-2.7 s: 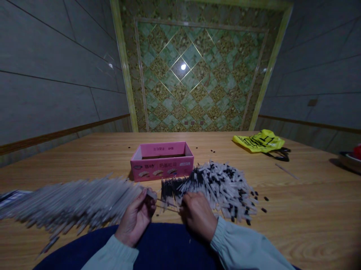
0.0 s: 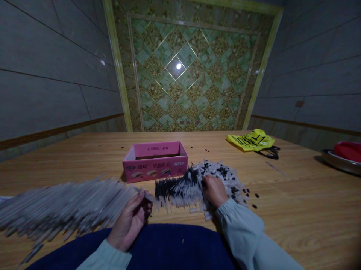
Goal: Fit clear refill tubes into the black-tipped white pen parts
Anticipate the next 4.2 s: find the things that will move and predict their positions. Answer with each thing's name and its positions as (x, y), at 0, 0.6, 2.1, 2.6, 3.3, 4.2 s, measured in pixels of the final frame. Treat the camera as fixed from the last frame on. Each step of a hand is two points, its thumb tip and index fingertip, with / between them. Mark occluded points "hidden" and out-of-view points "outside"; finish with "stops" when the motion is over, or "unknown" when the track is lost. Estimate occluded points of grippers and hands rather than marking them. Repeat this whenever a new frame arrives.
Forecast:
translucent pen barrel: (144, 195) (148, 196) (153, 199) (153, 201) stops
small black pen plug: hidden (178, 195) (173, 203) stops
left hand: (146, 196)/(147, 195) (154, 197)/(154, 196) (159, 199)/(159, 198) (161, 200)/(161, 201) (166, 203)/(163, 202) (163, 202)/(162, 202)
right hand: (207, 186)/(205, 185) (178, 195)/(178, 197) (172, 205)/(176, 202) (171, 207)/(175, 204) (174, 201)/(176, 211) (174, 201)/(176, 214)

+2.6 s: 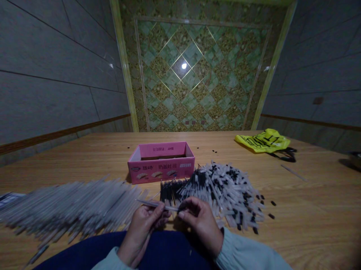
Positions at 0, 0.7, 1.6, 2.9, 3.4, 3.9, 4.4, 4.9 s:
translucent pen barrel: (158, 205) (159, 208) (160, 207) (159, 203) (165, 201) (167, 204) (169, 207) (171, 210)
clear pen cap: hidden hidden hidden hidden (197, 188) (190, 193) (191, 196) (189, 200)
left hand: (167, 205)/(167, 206) (172, 209)/(169, 208) (169, 208)/(167, 207) (168, 206)/(166, 201) (167, 206)/(169, 197) (170, 209)/(173, 199) (169, 213)/(173, 203) (170, 215)/(175, 207)
right hand: (178, 214)/(182, 210) (181, 207)/(183, 218) (180, 207)/(183, 222) (214, 198)/(210, 193) (201, 191)/(197, 190) (192, 197)/(187, 193) (198, 199)/(191, 196) (202, 205)/(192, 198)

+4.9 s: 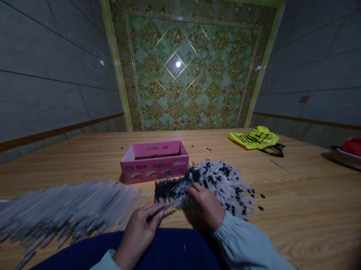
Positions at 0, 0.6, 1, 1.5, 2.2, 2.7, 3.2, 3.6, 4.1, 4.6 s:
translucent pen barrel: (165, 208) (165, 211) (164, 211) (167, 214) (167, 171) (150, 157) hidden hidden hidden hidden
clear pen cap: (183, 197) (180, 203) (179, 206) (179, 211) (180, 173) hidden hidden hidden hidden hidden
left hand: (164, 212)/(170, 205) (166, 212)/(170, 209) (163, 214)/(169, 208) (159, 217)/(169, 211) (145, 197)/(142, 178) (139, 207)/(143, 203) (151, 208)/(156, 203) (154, 208)/(158, 205) stops
right hand: (196, 201)/(186, 195) (185, 202)/(181, 202) (184, 204)/(184, 209) (183, 207)/(189, 216) (183, 169)/(186, 177) (163, 151)/(164, 154) (195, 175)/(194, 173) (176, 187)/(178, 179) (179, 202)/(180, 192) (178, 181)/(181, 178)

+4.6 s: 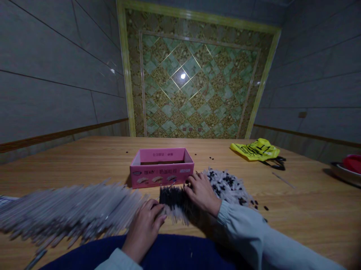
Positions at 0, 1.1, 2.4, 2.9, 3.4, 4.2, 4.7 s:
pile of clear caps and black plugs: (228, 190) (228, 190) (228, 192) (216, 202) (212, 201) (212, 195) (209, 196)
left hand: (163, 215)/(166, 210) (170, 223)/(168, 202) stops
right hand: (185, 188)/(187, 185) (189, 192)/(192, 180) (195, 183)/(193, 179) (227, 174)/(228, 173) (213, 180)/(208, 184) (209, 193)/(205, 181) (209, 227)/(209, 197)

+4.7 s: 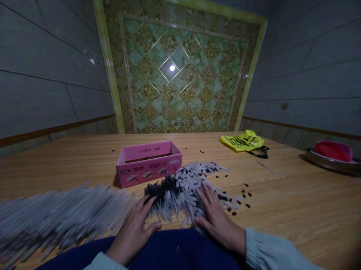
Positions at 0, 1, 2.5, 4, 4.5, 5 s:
pile of clear caps and black plugs: (196, 189) hidden (195, 182) stops
left hand: (156, 220)/(155, 198) (155, 222)/(155, 198) (119, 213)/(119, 216) (132, 202)/(131, 195) stops

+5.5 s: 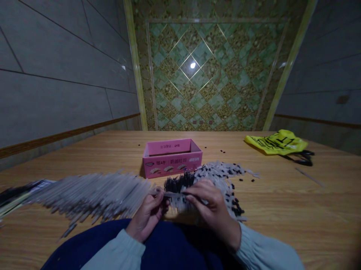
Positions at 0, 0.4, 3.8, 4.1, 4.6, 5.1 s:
translucent pen barrel: (164, 194) (162, 193) (177, 218) (173, 197) (170, 197) (176, 199)
thin pen refill: (180, 194) (178, 194) (204, 244) (187, 200) (184, 200) (186, 203)
small black pen plug: hidden hidden (290, 227) (254, 186) (200, 201) (197, 208)
left hand: (166, 195)/(163, 193) (162, 193)/(161, 191) (177, 222)/(177, 213) (174, 202)/(174, 195) (172, 198)/(170, 193) (179, 197)/(176, 196)
right hand: (188, 196)/(182, 193) (248, 259)/(246, 255) (299, 236)/(291, 231) (254, 189)/(249, 184) (201, 201)/(198, 194) (197, 211)/(196, 208)

